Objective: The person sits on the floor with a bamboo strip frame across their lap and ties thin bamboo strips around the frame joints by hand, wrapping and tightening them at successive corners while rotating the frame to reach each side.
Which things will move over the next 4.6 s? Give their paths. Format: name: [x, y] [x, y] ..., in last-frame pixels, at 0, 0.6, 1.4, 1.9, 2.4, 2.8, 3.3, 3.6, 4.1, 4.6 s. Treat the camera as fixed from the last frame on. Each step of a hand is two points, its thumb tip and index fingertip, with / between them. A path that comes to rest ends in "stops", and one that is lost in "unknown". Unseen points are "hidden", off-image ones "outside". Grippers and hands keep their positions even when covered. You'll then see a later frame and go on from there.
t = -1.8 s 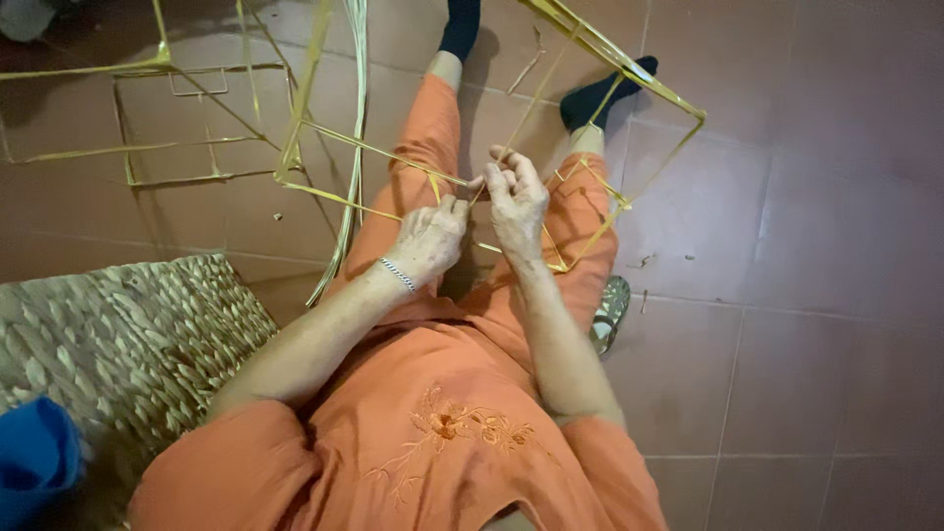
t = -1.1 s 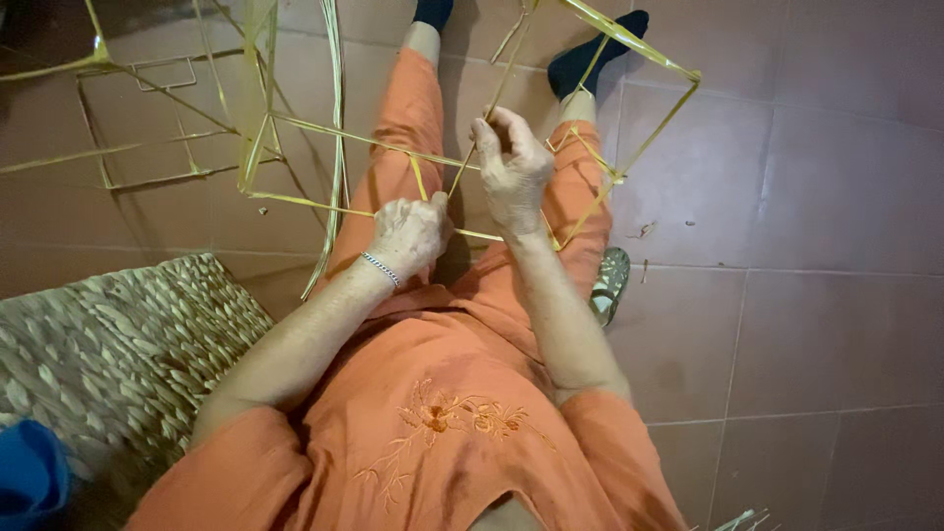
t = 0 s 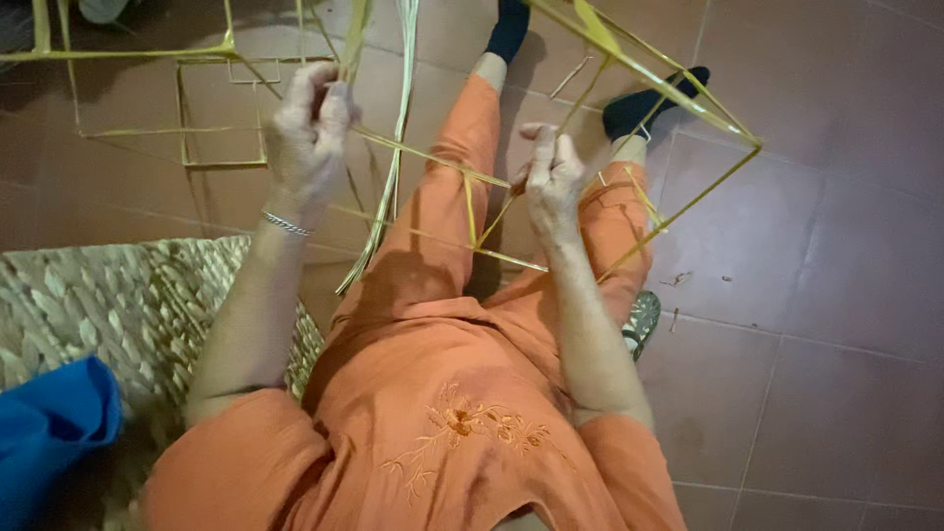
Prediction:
rectangular box frame wrapped with yellow strips: [524, 125] [529, 114] [593, 150] [562, 146] [581, 158] [578, 185] [575, 205] [576, 204] [582, 204] [579, 188]
left hand: [345, 86]/[340, 65] [313, 108]/[316, 112] [377, 172]/[367, 168] [369, 184]/[364, 186] [360, 189]/[346, 190] [558, 283]/[578, 264] [577, 298]/[547, 306] [588, 287]/[556, 296] [582, 286]/[554, 298] [578, 266]/[551, 265]
right hand: [545, 130]/[524, 135] [541, 158]/[528, 159] [572, 222]/[567, 215] [632, 257]/[643, 252] [610, 230]/[620, 227] [596, 287]/[607, 286] [586, 244]/[601, 249] [610, 200]/[618, 190] [662, 109]/[687, 95] [652, 85]/[650, 41]

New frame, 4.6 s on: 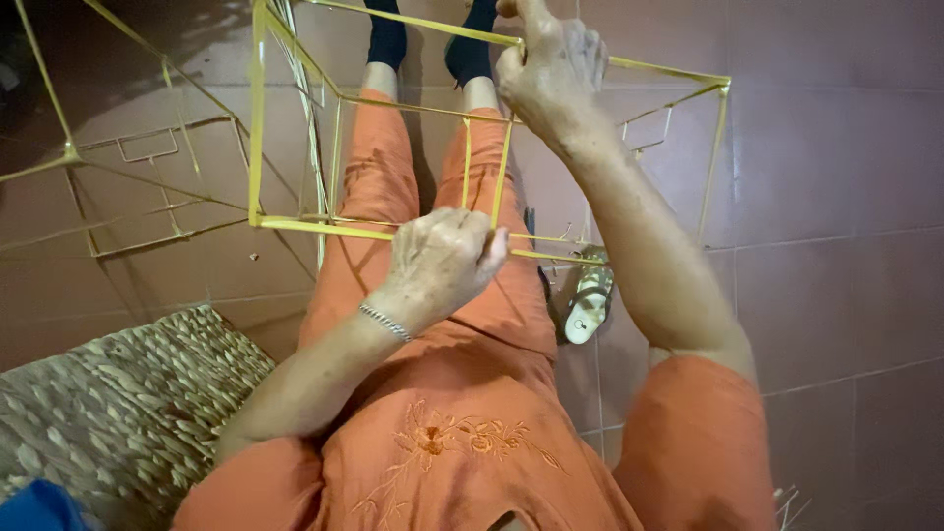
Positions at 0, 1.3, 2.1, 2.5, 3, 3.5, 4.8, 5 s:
rectangular box frame wrapped with yellow strips: [484, 159] [488, 148] [496, 150] [498, 151] [479, 145] [475, 137] [481, 142] [483, 147]
left hand: [504, 232]/[479, 239] [466, 246]/[481, 220] [249, 72]/[241, 49] [275, 18]/[257, 19] [249, 36]/[265, 65] [251, 107]/[276, 129] [258, 171]/[259, 158] [278, 194]/[276, 166]
right hand: [521, 46]/[506, 5] [512, 43]/[510, 28] [509, 58]/[507, 33] [507, 62]/[504, 37] [501, 60]/[495, 36] [503, 42]/[502, 12] [498, 47]/[492, 16] [501, 50]/[495, 19]

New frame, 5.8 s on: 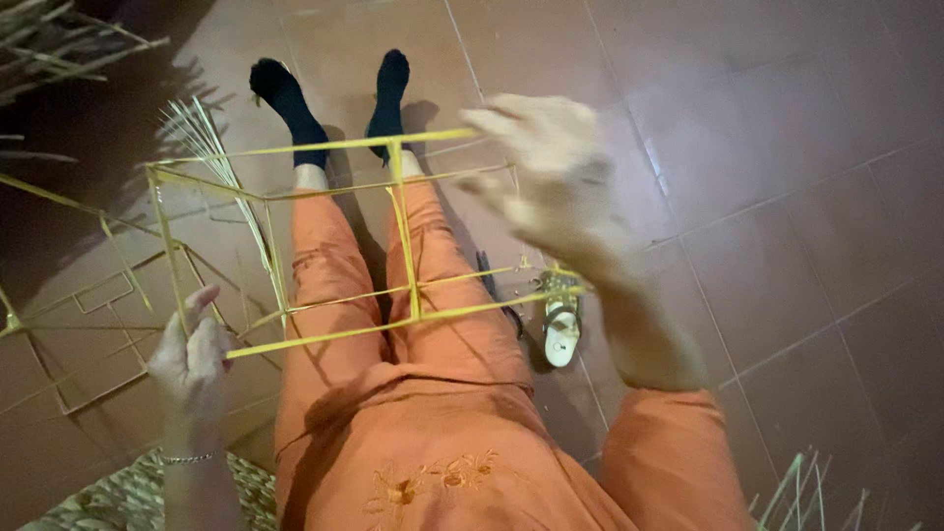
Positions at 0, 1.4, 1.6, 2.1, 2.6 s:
rectangular box frame wrapped with yellow strips: [386, 243] [358, 250] [356, 256] [351, 261] [381, 249]
left hand: [206, 316]/[211, 290] [149, 344]/[188, 368] [132, 363]/[197, 375] [183, 370]/[218, 371] [261, 375]/[251, 368]
right hand: [468, 188]/[480, 120] [558, 236]/[541, 266] [575, 240]/[538, 261] [502, 231]/[493, 229] [515, 247]/[515, 227]

